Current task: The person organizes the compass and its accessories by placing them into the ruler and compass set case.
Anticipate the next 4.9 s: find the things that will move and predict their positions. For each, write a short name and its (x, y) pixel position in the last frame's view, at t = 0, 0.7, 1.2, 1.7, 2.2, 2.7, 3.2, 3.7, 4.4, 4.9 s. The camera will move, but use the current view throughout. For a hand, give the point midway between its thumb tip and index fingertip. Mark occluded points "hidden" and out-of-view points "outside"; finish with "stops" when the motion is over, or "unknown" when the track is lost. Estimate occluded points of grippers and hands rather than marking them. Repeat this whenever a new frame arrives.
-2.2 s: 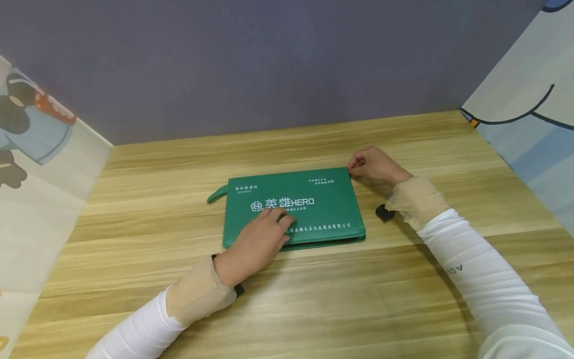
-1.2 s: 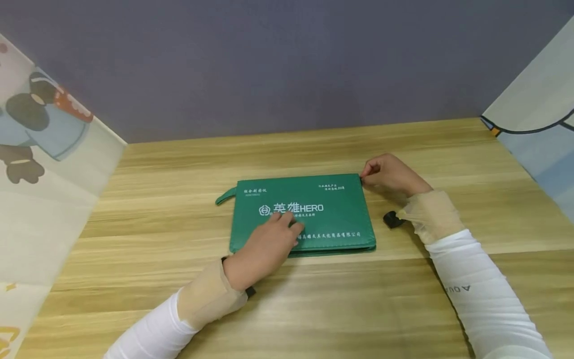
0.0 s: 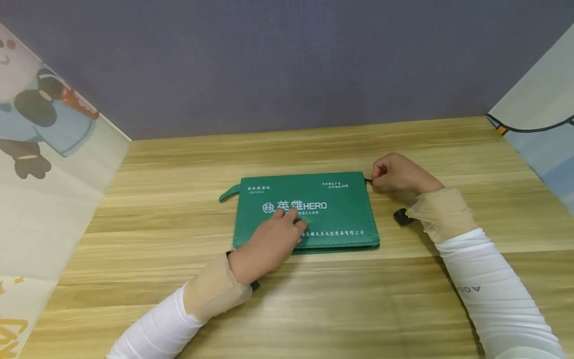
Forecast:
green zippered compass set case: (306, 210) (305, 211) (306, 212) (306, 211) (306, 211) (305, 211) (302, 200) stops
left hand: (306, 234) (307, 236) (308, 237) (308, 236) (308, 236) (308, 237) (309, 228) stops
right hand: (379, 184) (385, 190) (386, 198) (391, 212) (396, 229) (389, 230) (383, 210) (388, 212) (374, 235) (328, 242)

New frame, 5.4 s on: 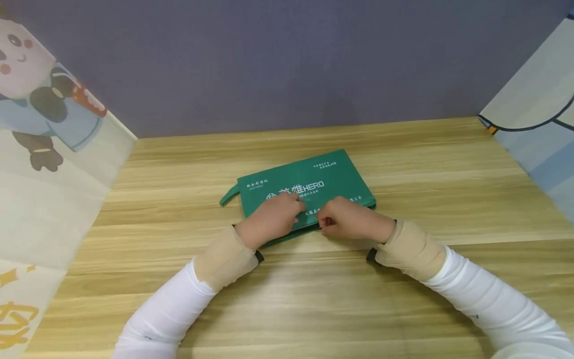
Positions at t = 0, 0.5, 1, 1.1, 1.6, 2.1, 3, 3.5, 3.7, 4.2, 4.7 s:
right hand: (328, 233) (348, 219) (356, 192) (354, 189) (351, 186) (354, 198) (362, 239) (346, 248) (333, 251) (299, 253) (281, 252)

